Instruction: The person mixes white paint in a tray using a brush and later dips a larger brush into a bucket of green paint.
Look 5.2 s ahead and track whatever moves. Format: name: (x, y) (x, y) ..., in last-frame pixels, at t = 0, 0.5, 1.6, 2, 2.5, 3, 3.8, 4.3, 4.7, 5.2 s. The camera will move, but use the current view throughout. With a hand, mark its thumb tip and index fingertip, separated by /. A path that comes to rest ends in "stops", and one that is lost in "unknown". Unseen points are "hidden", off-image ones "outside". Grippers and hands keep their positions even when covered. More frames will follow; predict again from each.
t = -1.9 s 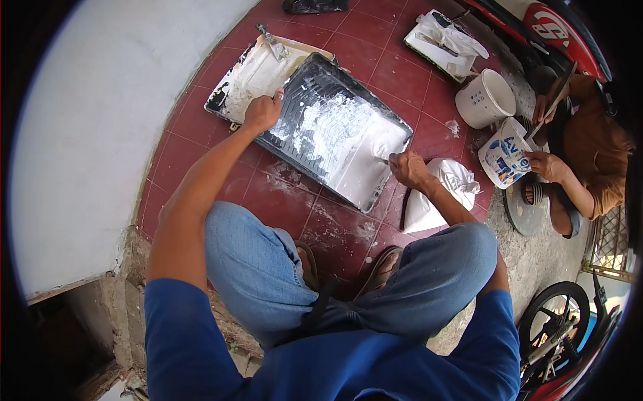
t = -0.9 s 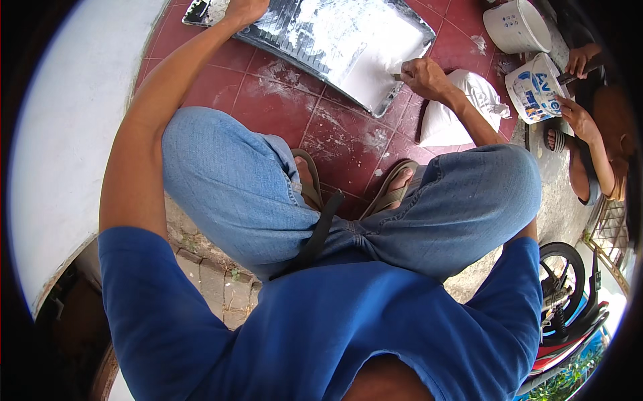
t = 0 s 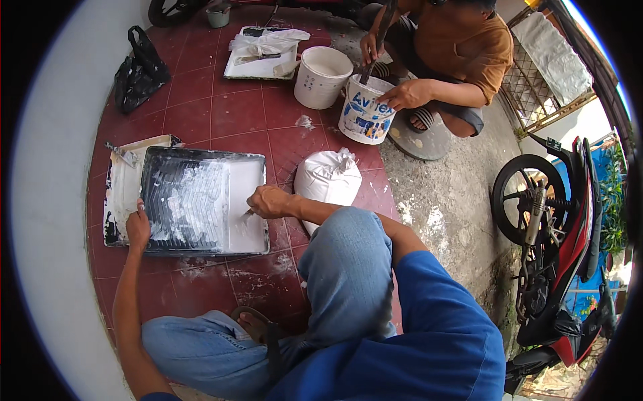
small paint brush: (248, 213) (250, 211) (248, 204) (248, 212) (254, 186) (249, 183) (257, 162) (259, 208) (252, 209) (256, 212)
right hand: (256, 210)/(259, 207) (257, 212)/(259, 209) (258, 209)/(258, 206) (255, 210)/(256, 207) (260, 184)/(262, 182) (256, 175)/(258, 174) (263, 158)/(265, 159) (263, 203)/(266, 203) (263, 207)/(266, 206) (265, 212)/(265, 208)

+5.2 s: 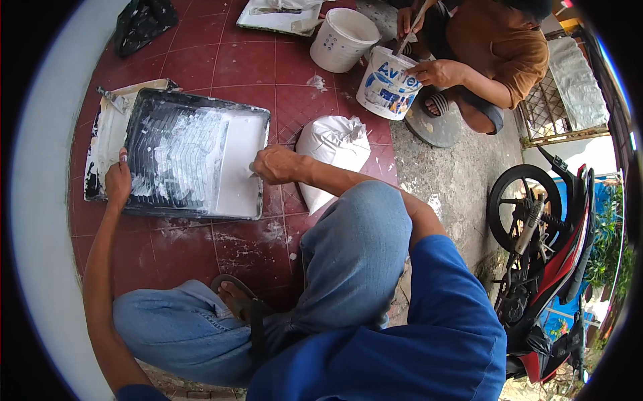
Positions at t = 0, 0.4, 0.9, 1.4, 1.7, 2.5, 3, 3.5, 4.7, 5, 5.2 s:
small paint brush: (252, 173) (254, 171) (251, 181) (260, 173) (253, 185) (249, 163) (257, 126) (245, 137) (251, 131) (247, 140) (257, 132)
right hand: (262, 174)/(262, 170) (263, 167)/(267, 166) (260, 175)/(262, 171) (268, 172)/(271, 168) (259, 178)/(262, 176) (258, 157)/(261, 156) (266, 127)/(268, 126) (256, 132)/(259, 130) (260, 124)/(264, 125) (256, 132)/(261, 133) (264, 129)/(267, 128)

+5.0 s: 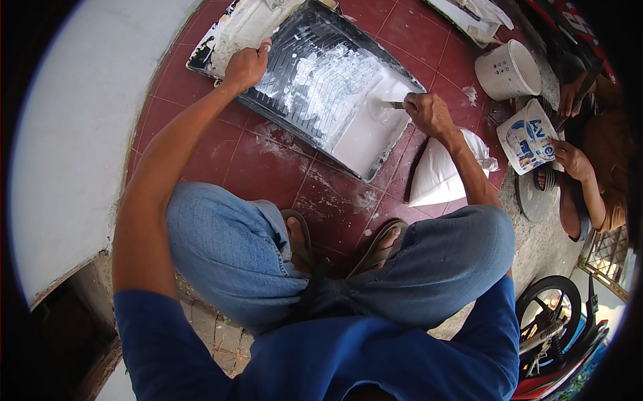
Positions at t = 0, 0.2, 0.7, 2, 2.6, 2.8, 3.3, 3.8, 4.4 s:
small paint brush: (396, 104) (407, 103) (380, 154) (383, 134) (403, 107) (389, 126) (393, 118) (401, 119) (391, 127)
right hand: (409, 103)/(412, 106) (416, 104)/(418, 106) (390, 152)/(391, 154) (398, 136)/(401, 136) (411, 112)/(414, 113) (401, 129)/(403, 129) (403, 122)/(405, 122) (410, 119)/(412, 121) (402, 121)/(405, 124)

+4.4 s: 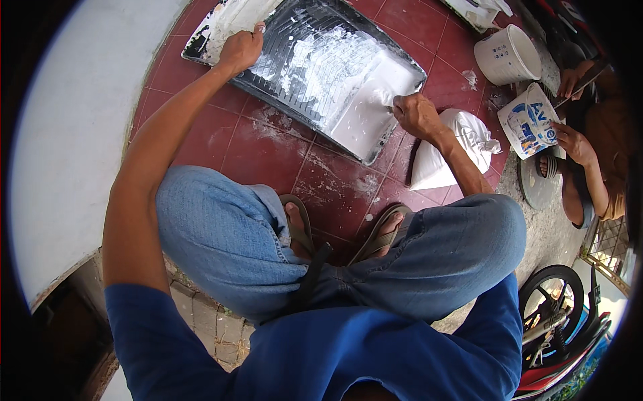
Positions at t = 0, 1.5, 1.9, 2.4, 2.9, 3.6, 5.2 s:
small paint brush: (389, 108) (403, 86) (398, 77) (397, 75) (397, 79) (400, 87) (364, 131)
right hand: (399, 102)/(403, 105) (408, 81)/(411, 83) (410, 76)/(412, 77) (407, 75)/(410, 75) (404, 75)/(407, 76) (404, 83)/(408, 85) (371, 126)/(378, 126)

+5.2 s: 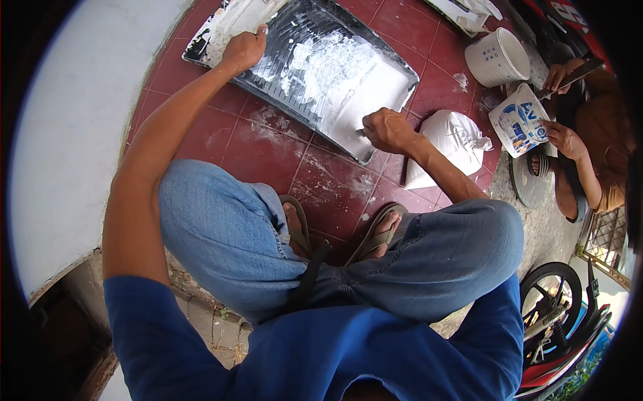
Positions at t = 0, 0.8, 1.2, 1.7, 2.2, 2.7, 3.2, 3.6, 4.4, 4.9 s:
small paint brush: (362, 131) (357, 129) (371, 129) (376, 112) (378, 102) (380, 98) (386, 94) (400, 83) (400, 73) (398, 75)
right hand: (368, 127)/(375, 127) (369, 127)/(372, 128) (375, 124)/(379, 125) (380, 112)/(386, 115) (386, 104)/(389, 106) (393, 96)/(393, 98) (398, 87)/(399, 88) (405, 82)/(406, 84) (408, 70)/(410, 70) (408, 75)/(409, 75)

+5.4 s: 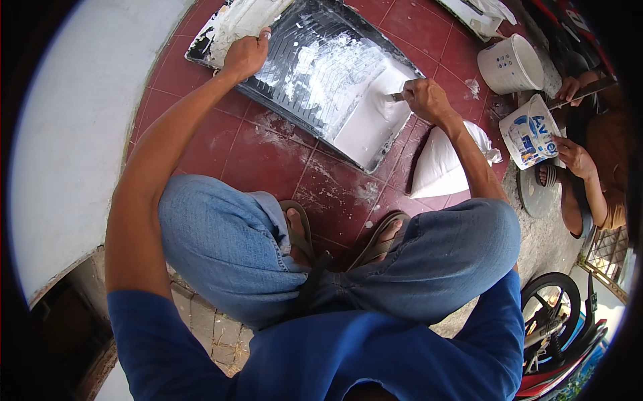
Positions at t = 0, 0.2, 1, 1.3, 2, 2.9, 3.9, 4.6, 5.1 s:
small paint brush: (396, 96) (393, 109) (376, 134) (370, 139) (372, 141) (367, 149) (373, 126) (383, 129) (402, 108)
right hand: (408, 96)/(410, 97) (401, 103)/(404, 103) (384, 128)/(389, 129) (377, 135)/(382, 137) (375, 137)/(382, 138) (379, 144)/(382, 144) (380, 128)/(385, 130) (391, 125)/(394, 126) (406, 107)/(409, 109)

